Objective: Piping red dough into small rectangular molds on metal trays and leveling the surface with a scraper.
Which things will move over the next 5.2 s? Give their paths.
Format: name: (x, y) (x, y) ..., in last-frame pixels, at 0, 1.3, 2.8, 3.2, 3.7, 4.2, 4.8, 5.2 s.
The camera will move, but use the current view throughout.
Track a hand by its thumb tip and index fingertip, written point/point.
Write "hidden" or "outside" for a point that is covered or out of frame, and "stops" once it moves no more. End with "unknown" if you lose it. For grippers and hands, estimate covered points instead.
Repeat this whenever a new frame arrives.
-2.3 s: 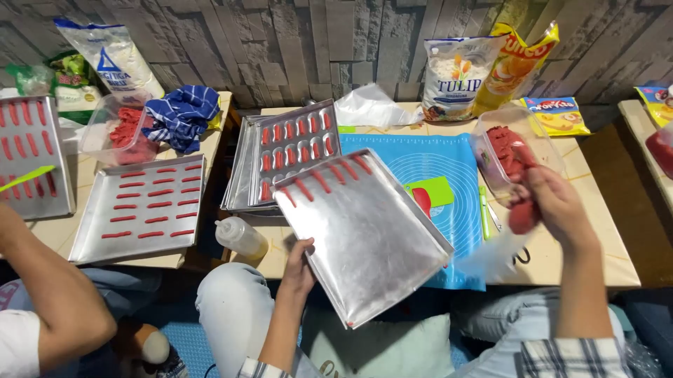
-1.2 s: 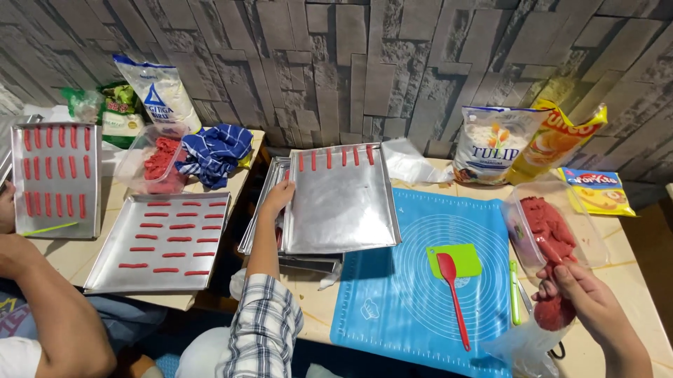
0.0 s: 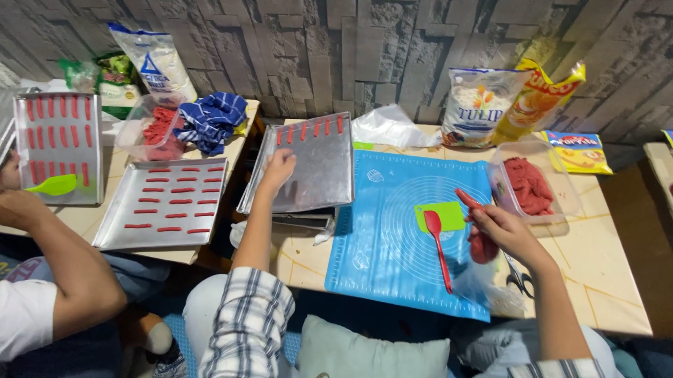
clear piping bag with red dough: (483, 247) (370, 251) (375, 247) (374, 250) (369, 247) (366, 242) (363, 247) (361, 247)
red silicone spatula: (439, 248) (476, 199) (481, 216) stops
green plastic dough scraper: (443, 216) (443, 216) (370, 255) (367, 263) (363, 261) (358, 251) (360, 236) (367, 237)
left hand: (293, 158)/(289, 154) (373, 259)/(369, 249) (371, 269)/(374, 263) (379, 280)/(377, 275) (374, 285)/(377, 274) (371, 283)/(369, 274) (372, 276)/(367, 274) (360, 272)/(369, 279)
right hand: (479, 214)/(470, 222) (481, 219)/(478, 208) (398, 261)/(382, 250) (383, 275)/(372, 260) (380, 269)/(365, 257) (377, 259)/(358, 245) (383, 239)/(374, 230) (388, 243)/(391, 236)

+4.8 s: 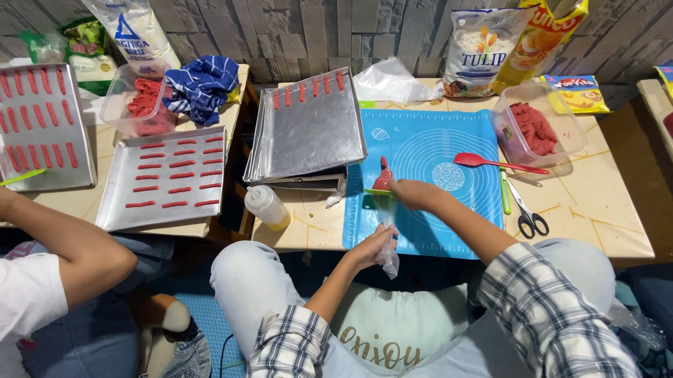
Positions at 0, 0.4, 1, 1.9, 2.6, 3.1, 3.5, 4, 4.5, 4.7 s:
clear piping bag with red dough: (385, 202) (383, 201) (383, 195) (382, 187) (386, 196) (386, 197) (390, 189) (389, 186) (390, 180) (389, 178)
green plastic dough scraper: (379, 192) (388, 191) (380, 209) (378, 200) (370, 216) (375, 209) (381, 201) (377, 197) (376, 190) (375, 188)
left hand: (399, 228)/(389, 228) (385, 225)/(394, 232) (388, 229)/(399, 234) (402, 227)/(401, 227) (416, 237)/(412, 246) (416, 236)/(409, 242) (411, 228)/(410, 233) (405, 228)/(409, 228) (404, 228)/(404, 223) (404, 229)/(403, 225)
right hand: (402, 193)/(392, 185) (409, 196)/(411, 189) (415, 205)/(399, 197) (402, 202)/(393, 201) (401, 214)/(381, 206) (406, 211)/(386, 205) (403, 202)/(390, 198) (400, 200)/(386, 195) (398, 193)/(383, 188) (397, 192)/(382, 186)

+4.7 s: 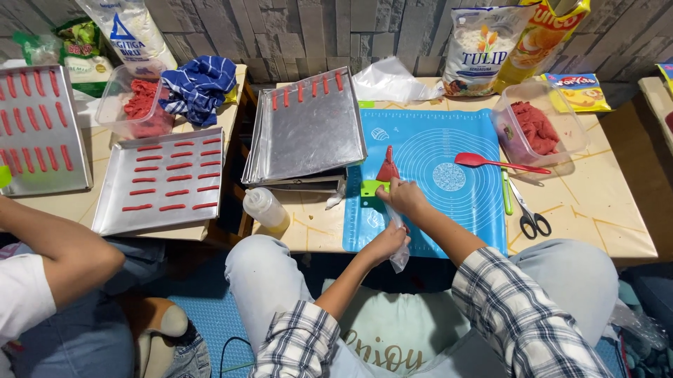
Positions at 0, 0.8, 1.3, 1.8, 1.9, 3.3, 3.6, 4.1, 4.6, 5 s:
clear piping bag with red dough: (389, 178) (391, 194) (400, 204) (419, 189) (422, 186) (409, 204) (410, 205) (408, 207) (409, 213) (408, 213)
green plastic dough scraper: (374, 189) (484, 178) (498, 177) stops
left hand: (404, 230)/(404, 226) (416, 228)/(411, 231) (426, 229)/(426, 229) (443, 246)/(438, 243) (422, 216)/(415, 215) (402, 189)/(400, 189) (401, 189)/(399, 193) (392, 177)/(397, 193) (402, 184)/(413, 194) (401, 185)/(414, 189)
right hand: (396, 192)/(381, 187) (505, 173)/(502, 159) (409, 190)/(396, 210) (420, 190)/(419, 185) (425, 190)/(427, 185) (404, 200)/(405, 211) (403, 199)/(405, 211) (405, 199)/(404, 212) (403, 202)/(398, 210) (404, 202)/(395, 204)

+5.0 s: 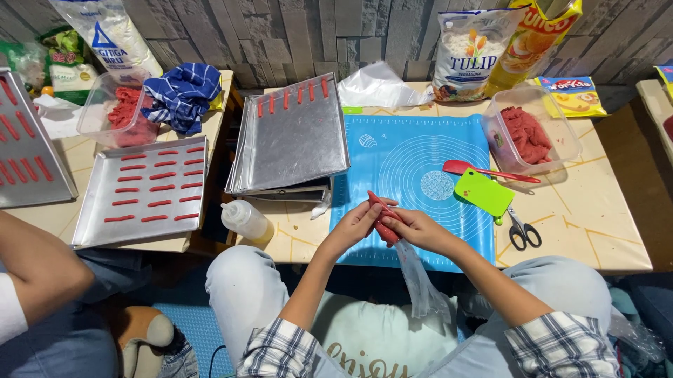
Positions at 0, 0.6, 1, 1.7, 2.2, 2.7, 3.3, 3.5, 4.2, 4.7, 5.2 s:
flat metal baking tray with one row of red dough strips: (293, 135) (293, 135) (293, 135) (293, 135) (293, 135) (293, 135) (298, 131) (297, 124) (408, 132) (438, 170) (440, 197)
clear piping bag with red dough: (390, 231) (394, 234) (406, 219) (415, 213) (418, 212) (419, 210) (420, 211) (427, 209) (529, 188) (555, 202) (566, 213)
left hand: (381, 203)/(395, 206) (380, 202)/(394, 207) (364, 197)/(381, 193) (363, 197)/(379, 194) (336, 187)/(335, 174) (326, 182)/(324, 167) (331, 158)/(351, 150) (331, 142)/(352, 135) (440, 171)/(462, 177) (471, 203)/(497, 201) (487, 235)/(506, 224)
right hand: (386, 218)/(377, 220) (387, 216)/(377, 216) (398, 205)/(391, 197) (394, 208)/(397, 203) (396, 207)/(397, 200) (395, 206)/(397, 199) (398, 213)/(399, 201) (405, 206)/(405, 196) (512, 164)/(510, 155) (546, 166)/(541, 159) (561, 174)/(558, 168)

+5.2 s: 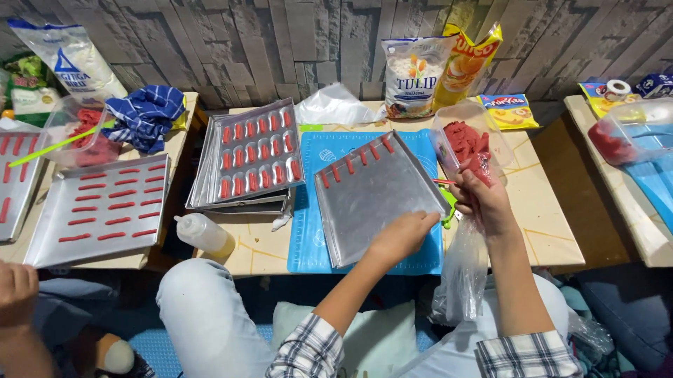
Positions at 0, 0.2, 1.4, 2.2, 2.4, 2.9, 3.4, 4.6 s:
flat metal baking tray with one row of red dough strips: (376, 197) (383, 207) (363, 214) (370, 196) stops
clear piping bag with red dough: (473, 205) (470, 207) (419, 198) (385, 211) (360, 220) (331, 212) (333, 215) (335, 218)
left hand: (420, 231)/(435, 220) (436, 242)/(443, 232) (313, 229)/(315, 223) (315, 234)/(318, 210) (309, 244)/(324, 216) stops
right hand: (466, 170)/(465, 166) (463, 169)/(456, 166) (408, 166)/(401, 180) (360, 200)/(367, 204) (337, 213)/(351, 215) (325, 211)/(338, 217) (325, 212)/(339, 217) (331, 217)/(342, 220)

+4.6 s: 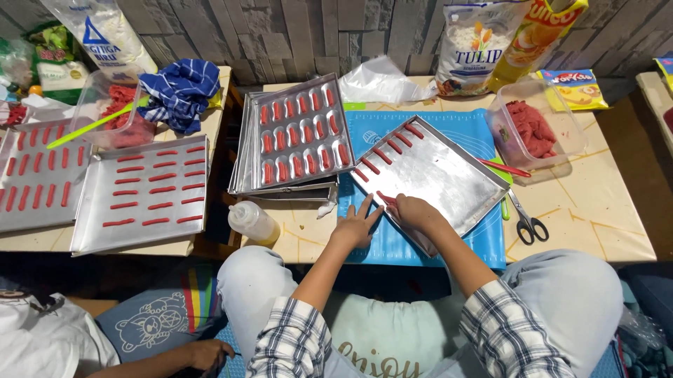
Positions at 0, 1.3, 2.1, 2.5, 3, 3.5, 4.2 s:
clear piping bag with red dough: (393, 207) (400, 211) (404, 215) (405, 216) (407, 218) (409, 219) (444, 222)
right hand: (390, 206)/(400, 209) (394, 206)/(402, 212) (395, 210)/(405, 215) (396, 211)/(406, 216) (401, 214)/(409, 220) (400, 213)/(409, 223) (411, 195)/(422, 205)

